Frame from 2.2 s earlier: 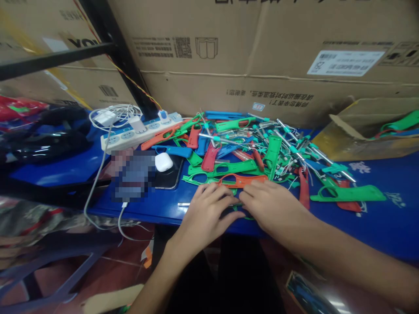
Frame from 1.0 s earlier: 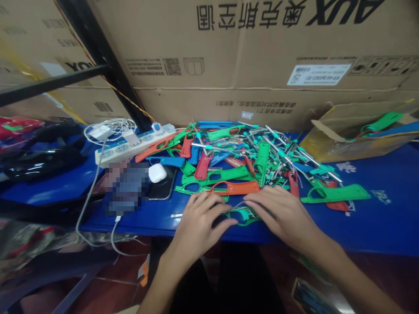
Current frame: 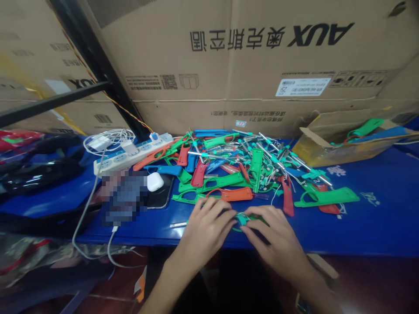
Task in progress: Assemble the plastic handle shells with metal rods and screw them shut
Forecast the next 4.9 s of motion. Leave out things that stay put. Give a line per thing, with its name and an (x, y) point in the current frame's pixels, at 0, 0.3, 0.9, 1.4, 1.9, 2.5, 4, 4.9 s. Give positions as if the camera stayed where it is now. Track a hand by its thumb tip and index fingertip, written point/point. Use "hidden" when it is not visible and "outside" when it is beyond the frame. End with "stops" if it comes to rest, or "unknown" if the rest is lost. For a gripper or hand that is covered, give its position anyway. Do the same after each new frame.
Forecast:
left hand: (233, 220)/(236, 216) (231, 216)/(236, 217) (229, 215)/(234, 215) (228, 213)/(231, 210) (213, 217)/(218, 213) (219, 214)/(221, 218) (241, 207)/(240, 213) (223, 160)/(226, 162)
right hand: (246, 226)/(245, 228) (245, 225)/(244, 219) (242, 225)/(240, 221) (238, 230)/(238, 216) (239, 228)/(238, 217) (239, 228)/(238, 217) (269, 217)/(263, 214) (241, 229)/(237, 215)

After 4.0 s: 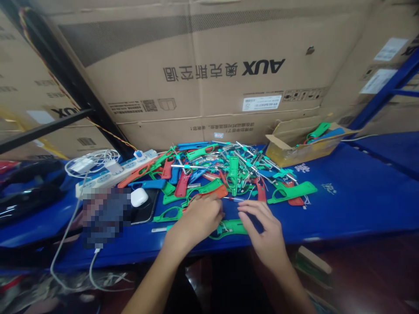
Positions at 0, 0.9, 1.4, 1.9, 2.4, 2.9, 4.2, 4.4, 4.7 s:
green handle shell with metal rod: (227, 229) (218, 223) stops
left hand: (221, 210)/(221, 216) (202, 169)/(205, 171) (208, 176)/(207, 175) (208, 171)/(208, 169) (212, 172)/(210, 169) (208, 168)/(212, 167) (215, 177)/(218, 173) stops
right hand: (242, 214)/(237, 213) (222, 230)/(218, 218) (291, 210)/(286, 203) (300, 167)/(304, 168) (305, 165)/(306, 169) (272, 149)/(272, 148) (222, 174)/(223, 179) stops

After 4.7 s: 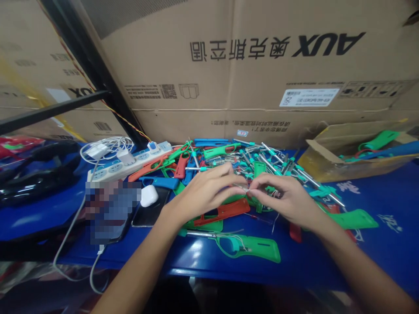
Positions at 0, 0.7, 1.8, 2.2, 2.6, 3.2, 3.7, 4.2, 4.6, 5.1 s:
small clear gas tank: hidden hidden (246, 188) (249, 187) (263, 190) (304, 241) (272, 253) (274, 248) (267, 247) (263, 253)
left hand: (245, 194)/(249, 185) (251, 198)/(259, 192) (251, 195)/(251, 189) (250, 190)/(249, 185) (254, 189)/(252, 193) (247, 235)/(236, 230) (234, 232)/(237, 238) (230, 228)/(232, 233) (235, 241)/(245, 239) (239, 250)/(246, 250)
right hand: (251, 191)/(252, 196) (262, 196)/(260, 203) (261, 192)/(260, 195) (262, 189)/(257, 184) (255, 193)/(246, 185) (298, 241)/(297, 234) (265, 268)/(265, 255) (262, 252)/(260, 246) (260, 256)/(255, 246) (259, 259)/(252, 250)

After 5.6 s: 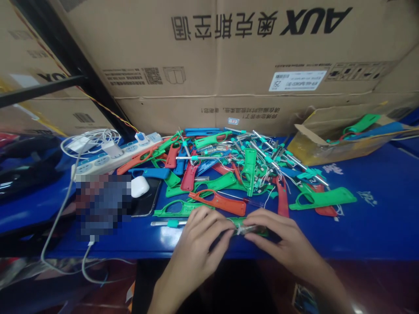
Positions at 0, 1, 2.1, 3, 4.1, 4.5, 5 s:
small clear gas tank: (253, 229) (252, 232) (252, 235) (254, 224) (250, 222) stops
left hand: (230, 232)/(239, 232) (231, 233)/(238, 233) (231, 236)/(238, 237) (232, 238)/(232, 221) (232, 238)/(227, 225) (230, 235)/(228, 221) (229, 233)/(227, 220)
right hand: (248, 237)/(242, 230) (247, 240)/(241, 234) (246, 242)/(238, 237) (250, 227)/(242, 222) (251, 223)/(241, 219) (250, 222)/(240, 216) (255, 224)/(234, 219)

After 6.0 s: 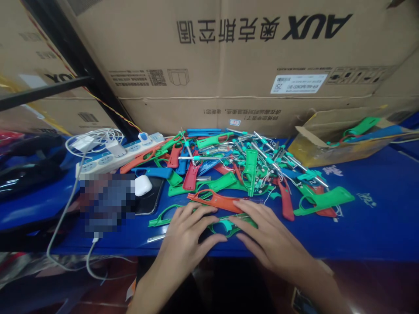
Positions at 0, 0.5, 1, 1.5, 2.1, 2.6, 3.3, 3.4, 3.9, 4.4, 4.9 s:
green handle shell with metal rod: (230, 224) (233, 223) (231, 223) (235, 227) (234, 226) (234, 225) (225, 232) (227, 232) (234, 228) stops
green handle shell half: (172, 215) (172, 215) (172, 215) (172, 215) (172, 215) (172, 215) (178, 206) (172, 193) (243, 211) (245, 227) (244, 228)
left hand: (225, 236)/(220, 223) (225, 232)/(225, 216) (207, 222)/(213, 220) (209, 226)/(214, 226) (206, 225)/(211, 226) (205, 225)/(211, 221) (192, 232)/(201, 227) (193, 232)/(203, 227) (207, 226)/(214, 222) (209, 228)/(211, 219) (212, 226)/(218, 219)
right hand: (242, 235)/(229, 221) (242, 235)/(233, 220) (246, 229)/(233, 221) (265, 212)/(260, 190) (244, 189)/(233, 184) (221, 182)/(214, 176) (197, 206)/(198, 208) (199, 195)/(197, 200) (261, 207)/(260, 198) (263, 236)/(258, 217) (254, 236)/(248, 219)

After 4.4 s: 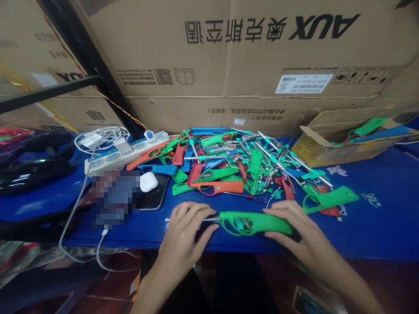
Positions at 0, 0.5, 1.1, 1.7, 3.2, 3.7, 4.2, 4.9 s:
green handle shell with metal rod: (241, 228) (240, 227) (240, 226) (241, 226) (234, 235) (237, 244) (223, 263) (238, 244)
green handle shell half: (250, 222) (249, 223) (248, 221) (249, 222) (241, 240) (245, 257) (226, 289) (237, 260)
left hand: (213, 224)/(216, 215) (217, 222)/(223, 215) (216, 223)/(223, 214) (216, 223)/(222, 215) (213, 220)/(216, 217) (203, 261)/(209, 228) (226, 250)/(239, 258) (250, 250)/(254, 256)
right hand: (267, 232)/(261, 214) (258, 232)/(252, 216) (259, 231)/(251, 213) (258, 233)/(251, 214) (262, 247)/(247, 229) (239, 279)/(233, 256) (302, 255)/(280, 233) (237, 229)/(229, 235)

